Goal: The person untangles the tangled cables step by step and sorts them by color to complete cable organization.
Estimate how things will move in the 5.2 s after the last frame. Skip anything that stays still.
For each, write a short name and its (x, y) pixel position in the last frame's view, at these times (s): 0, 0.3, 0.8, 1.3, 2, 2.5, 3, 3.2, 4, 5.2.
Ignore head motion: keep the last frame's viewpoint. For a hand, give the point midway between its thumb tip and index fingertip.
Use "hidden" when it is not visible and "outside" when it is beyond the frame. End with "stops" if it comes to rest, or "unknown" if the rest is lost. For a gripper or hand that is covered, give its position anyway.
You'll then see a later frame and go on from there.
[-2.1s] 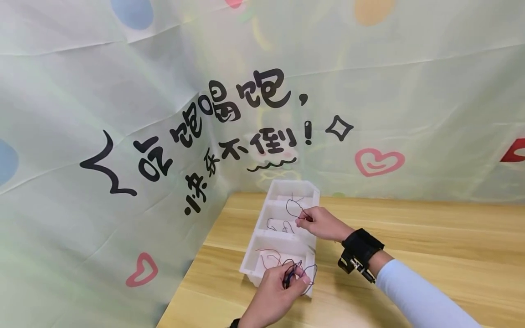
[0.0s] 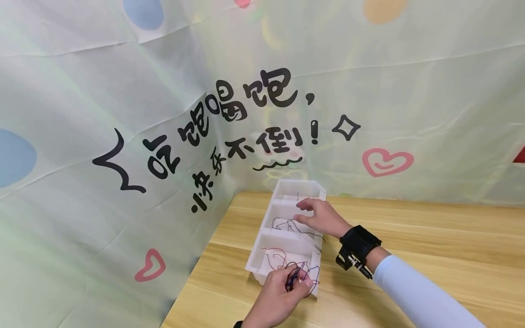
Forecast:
thin blue cable: (302, 275) (304, 275) (306, 272) (304, 270) (306, 268) (308, 268) (310, 267) (308, 272) (302, 257) (306, 216)
thin black cable: (291, 278) (293, 277) (293, 275) (292, 273) (293, 270) (295, 270) (289, 262) (289, 262) (278, 259) (274, 255)
left hand: (314, 286) (315, 286) (318, 283) (316, 280) (317, 277) (319, 279) (310, 269) (311, 269) (277, 253) (272, 257)
right hand: (300, 212) (304, 220) (308, 231) (312, 244) (316, 253) (316, 266) (317, 281) (309, 290) (318, 268) (316, 228)

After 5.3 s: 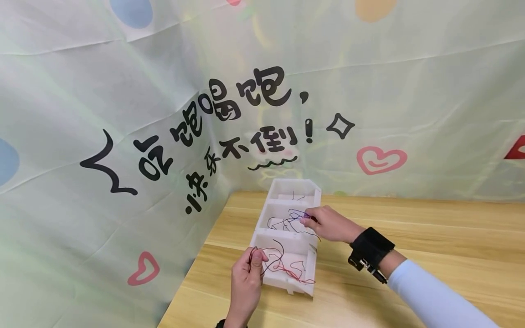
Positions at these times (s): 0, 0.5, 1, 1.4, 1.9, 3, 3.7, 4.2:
thin blue cable: (301, 215) (295, 207) (294, 198) (293, 193) (291, 186) (299, 197) stops
left hand: (268, 258) (266, 258) (267, 260) (266, 260) (262, 261) (264, 261) (274, 264) (281, 266)
right hand: (312, 226) (306, 218) (305, 209) (305, 203) (303, 194) (300, 187) (300, 203) (298, 217)

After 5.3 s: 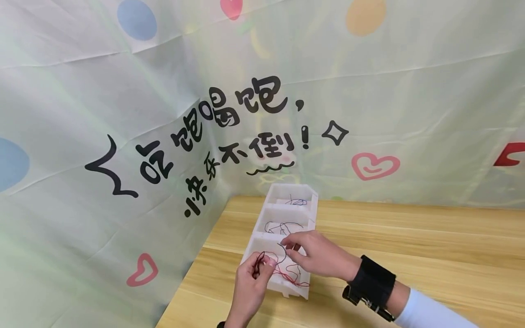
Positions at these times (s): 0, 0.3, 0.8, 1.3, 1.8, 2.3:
thin black cable: (269, 259) (273, 259) (279, 267) (284, 241) (282, 224) (284, 228)
left hand: (279, 266) (279, 264) (279, 273) (286, 269) (285, 272) (289, 254)
right hand: (289, 251) (279, 262) (283, 268) (290, 238) (291, 216) (312, 212)

